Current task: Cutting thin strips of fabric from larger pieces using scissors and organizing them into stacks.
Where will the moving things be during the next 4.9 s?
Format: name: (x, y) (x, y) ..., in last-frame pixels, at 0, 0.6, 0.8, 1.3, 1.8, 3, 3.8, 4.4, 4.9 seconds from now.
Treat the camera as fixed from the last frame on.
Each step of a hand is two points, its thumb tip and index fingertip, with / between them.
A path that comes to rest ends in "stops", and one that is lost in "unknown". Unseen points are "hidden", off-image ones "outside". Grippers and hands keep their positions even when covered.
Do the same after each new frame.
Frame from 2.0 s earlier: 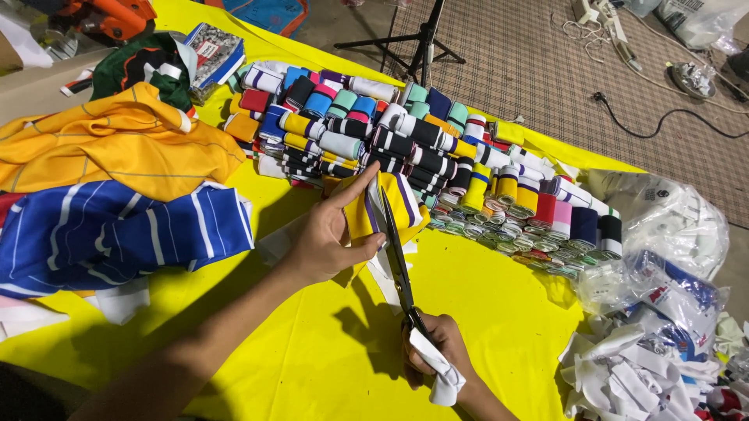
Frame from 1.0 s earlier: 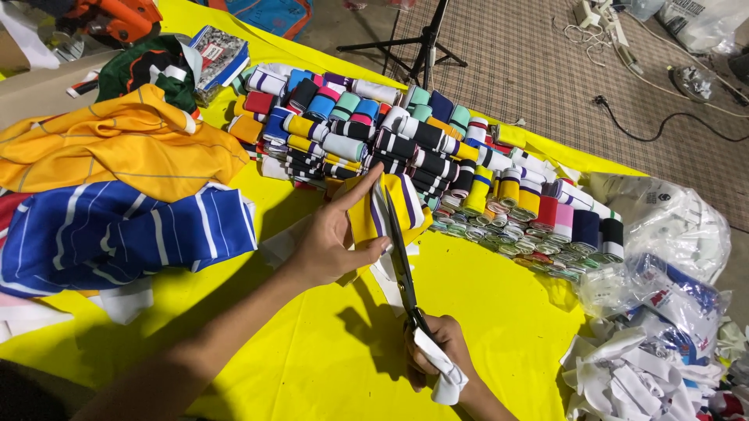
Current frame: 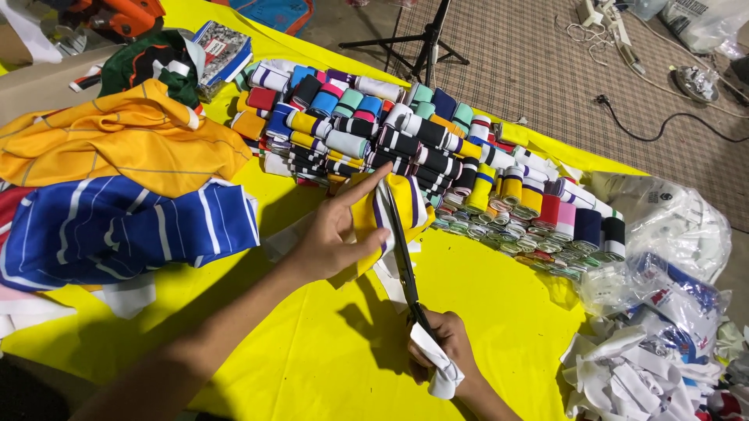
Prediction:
right hand: (431, 339)/(413, 349) (409, 332)/(418, 354) (398, 344)/(415, 354) (437, 348)/(417, 355) (401, 346)/(419, 353) (407, 333)/(413, 351) (396, 339)/(418, 357) (412, 350)/(414, 355) (426, 355)/(415, 355)

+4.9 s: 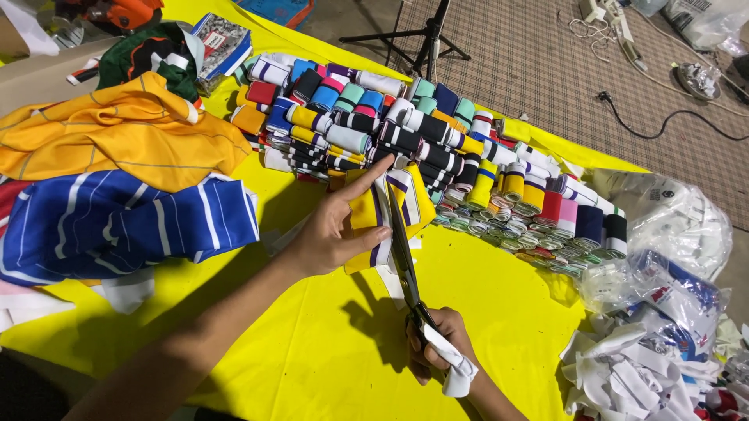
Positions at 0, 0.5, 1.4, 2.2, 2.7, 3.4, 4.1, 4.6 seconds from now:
left hand: (389, 232)/(390, 157) (390, 235)/(394, 160) (387, 214)/(387, 157) (388, 217)/(387, 169) (394, 223)/(390, 172) (397, 224)/(389, 168) stops
right hand: (427, 351)/(416, 350) (432, 352)/(416, 352) (402, 332)/(415, 348) (425, 347)/(412, 348) (405, 339)/(412, 348) (405, 330)/(410, 348) (415, 340)/(415, 348) (401, 329)/(409, 346)

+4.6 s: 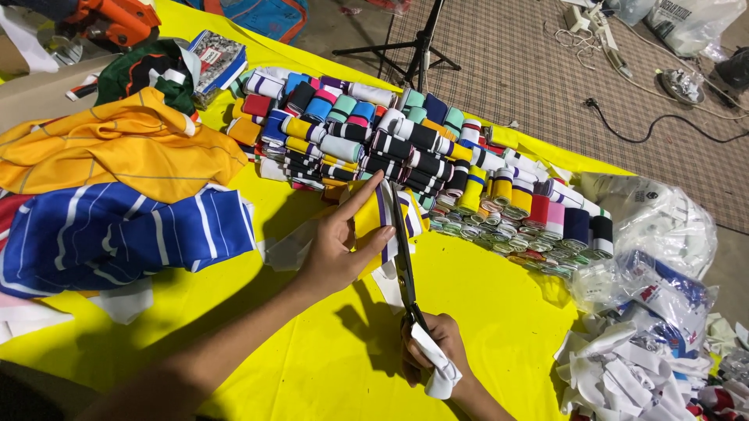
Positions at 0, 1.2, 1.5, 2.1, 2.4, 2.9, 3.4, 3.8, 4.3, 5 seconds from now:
left hand: (391, 234)/(382, 174) (370, 207)/(373, 181) (378, 218)/(372, 176) (372, 206)/(369, 186) (373, 211)/(371, 188) (381, 220)/(379, 178) (381, 224)/(377, 176) (384, 226)/(378, 177) (385, 228)/(378, 176) (387, 233)/(377, 176)

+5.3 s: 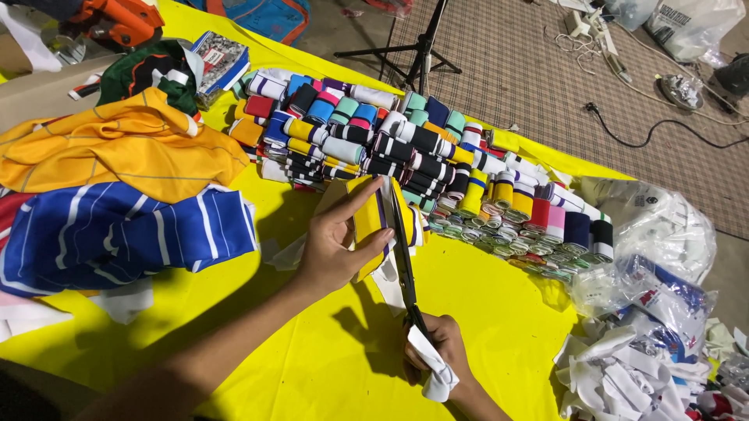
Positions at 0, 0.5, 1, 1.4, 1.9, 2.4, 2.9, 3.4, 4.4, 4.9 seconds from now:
right hand: (403, 330)/(415, 357) (403, 334)/(413, 355) (400, 335)/(417, 354) (402, 335)/(415, 354) (400, 329)/(398, 343) (400, 327)/(410, 348) (395, 336)/(414, 357) (400, 334)/(415, 355) (404, 337)/(411, 353) (402, 332)/(407, 350)

